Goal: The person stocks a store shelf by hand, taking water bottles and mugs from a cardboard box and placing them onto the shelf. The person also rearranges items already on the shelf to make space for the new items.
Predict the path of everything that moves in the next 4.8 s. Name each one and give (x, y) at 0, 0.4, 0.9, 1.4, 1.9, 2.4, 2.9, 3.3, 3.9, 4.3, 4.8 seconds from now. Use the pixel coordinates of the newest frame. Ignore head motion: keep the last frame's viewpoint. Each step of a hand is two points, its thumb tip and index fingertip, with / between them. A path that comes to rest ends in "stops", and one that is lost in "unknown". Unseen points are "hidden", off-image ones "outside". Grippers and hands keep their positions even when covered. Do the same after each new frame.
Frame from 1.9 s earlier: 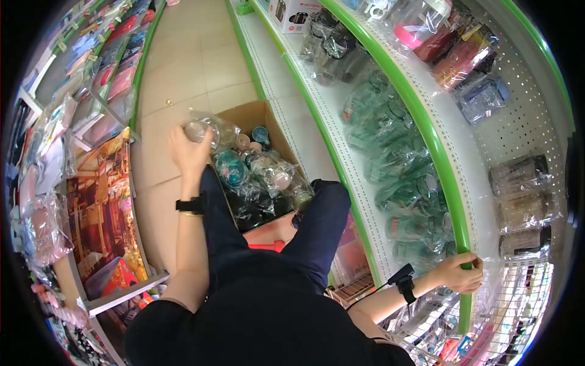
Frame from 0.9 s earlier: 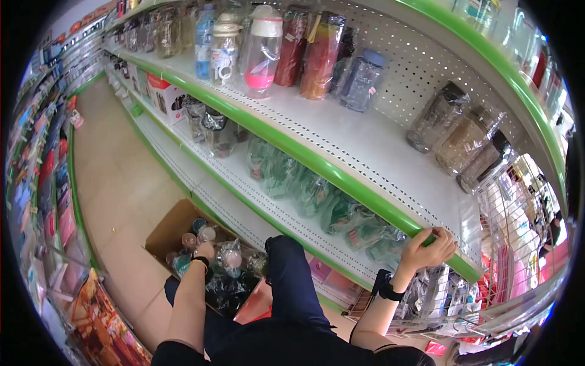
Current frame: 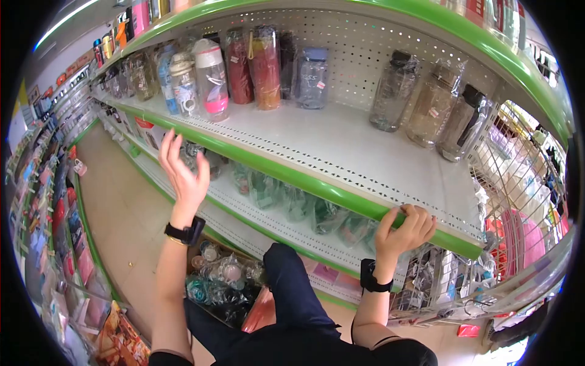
blue bottle in plastic wrap: (313, 79) (313, 79) (314, 83) (320, 85) (312, 82) (166, 202) (187, 257) (195, 265) (192, 269) stops
left hand: (198, 155)/(179, 133) (315, 67)/(322, 34) (327, 83)/(315, 47) (335, 86)/(331, 48) (315, 106)/(317, 66) (168, 237)/(155, 222) (188, 269)/(175, 252) (196, 278)/(190, 263) (194, 281)/(191, 278) (192, 277)/(184, 260) (237, 155)/(215, 129)

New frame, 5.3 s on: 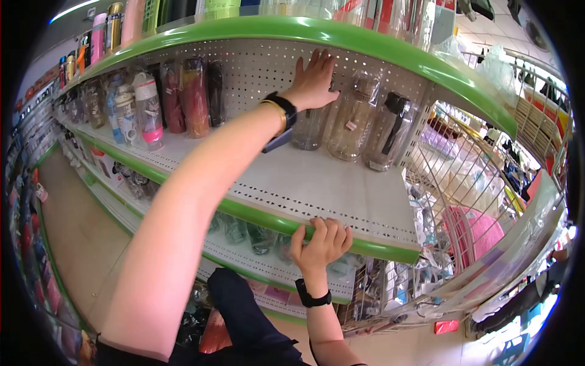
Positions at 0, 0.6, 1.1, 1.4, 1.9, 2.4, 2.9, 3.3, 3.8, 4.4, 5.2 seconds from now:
gray bottle with black lid: (311, 121) (308, 117) (284, 124) (153, 153) (134, 285) (151, 297) stops
tall tan bottle in plastic wrap: (354, 119) (354, 119) (354, 119) (354, 119) (354, 119) (354, 119) (354, 119) (354, 119) (354, 119) (350, 128) (134, 149)
left hand: (335, 94)/(332, 57) (322, 111)/(315, 69) (278, 145)/(275, 107) (145, 201)/(97, 183) (138, 301)/(121, 289) (172, 316)/(161, 300) (201, 335)/(186, 319) (201, 332)/(186, 317) (200, 333)/(185, 318) (202, 332)/(187, 317) (198, 334)/(187, 319)
right hand: (306, 227)/(315, 221) (304, 229)/(315, 221) (302, 229)/(313, 220) (303, 225)/(317, 218) (303, 219)/(317, 217) (305, 219)/(320, 216) (306, 216)/(324, 215) (302, 223)/(318, 218) (349, 82)/(363, 59) (349, 92)/(369, 78) (141, 177)/(106, 151)

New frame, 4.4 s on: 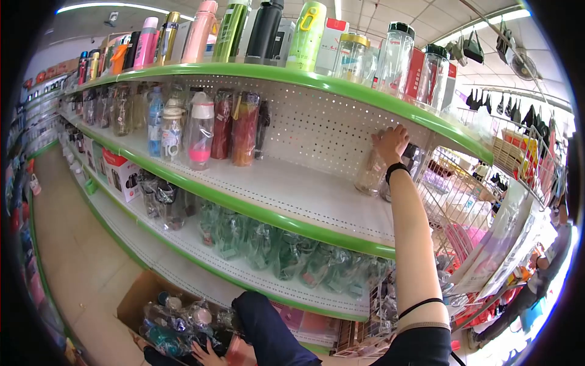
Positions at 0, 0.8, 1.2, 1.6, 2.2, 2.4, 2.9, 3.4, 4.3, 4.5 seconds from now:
tall tan bottle in plastic wrap: (374, 168) (260, 160) (153, 296) (179, 295) (184, 297) stops
clear bottle with black lid and strap: (409, 163) (409, 163) (409, 163) (409, 163) (409, 163) (409, 163) (409, 163) (399, 174) stops
right hand: (376, 140)/(390, 129) (261, 181)/(259, 148) (154, 306)/(134, 286) (178, 297)/(186, 282) (191, 306)/(203, 287) (183, 298)/(177, 261) (356, 150)/(356, 136) (399, 150)/(412, 134) (397, 147)/(408, 150) (392, 147)/(408, 141)

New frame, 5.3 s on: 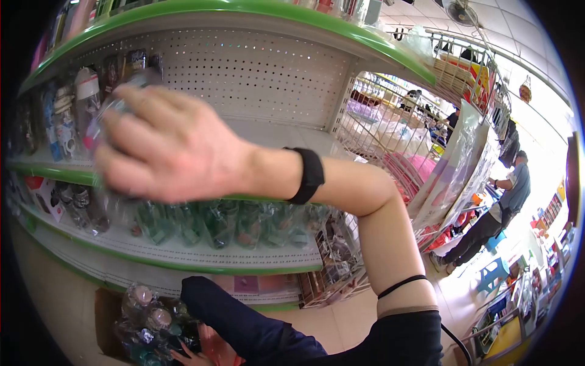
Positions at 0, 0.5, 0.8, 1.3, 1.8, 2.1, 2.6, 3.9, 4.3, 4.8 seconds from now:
clear bottle with black lid and strap: (119, 137) (130, 331) (131, 336) (147, 352) (155, 351) stops
right hand: (122, 174)/(116, 151) (153, 355)/(122, 334) (149, 352)/(131, 331) (181, 364)/(165, 345) (191, 358)/(178, 337) (195, 357)/(181, 339) (195, 357)/(184, 341) (196, 356)/(183, 340) (196, 357)/(184, 340) (191, 357)/(180, 336)

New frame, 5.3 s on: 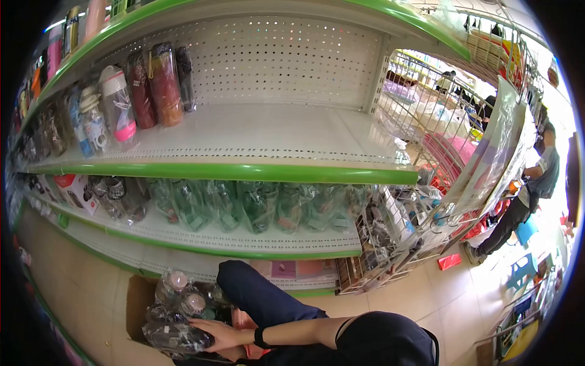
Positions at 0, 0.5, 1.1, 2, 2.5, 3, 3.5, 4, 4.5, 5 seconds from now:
tall tan bottle in plastic wrap: (175, 284) (175, 284) (175, 284) (175, 284) (175, 284) (175, 284) (175, 284) (168, 281) (221, 201) (329, 88)
clear bottle with black lid and strap: (178, 338) (208, 268) (307, 98) (361, 86) stops
right hand: (206, 347)/(190, 322) (243, 292)/(235, 210) (361, 47)/(349, 52) (357, 59)/(381, 54) (323, 59)/(358, 43) (166, 297)/(159, 291) (185, 312)/(166, 302) (169, 282)/(161, 261) (281, 238)/(324, 134) (334, 57)/(354, 26)

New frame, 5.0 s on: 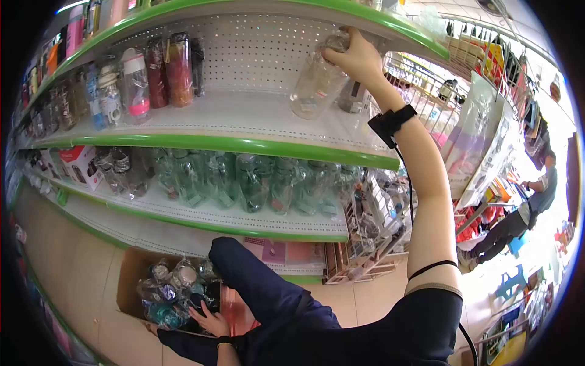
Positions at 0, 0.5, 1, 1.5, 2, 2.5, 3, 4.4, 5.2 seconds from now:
gray bottle with black lid: (158, 291) (158, 291) (158, 291) (158, 291) (158, 291) (158, 291) (154, 290) (299, 85) (295, 77)
right hand: (324, 53)/(345, 29) (318, 53)/(337, 31) (302, 83)/(344, 81) (305, 95)/(339, 86) (301, 80)/(330, 70) (121, 211)/(99, 189) (167, 302)/(153, 280) (301, 40)/(321, 36) (281, 97)/(297, 95)

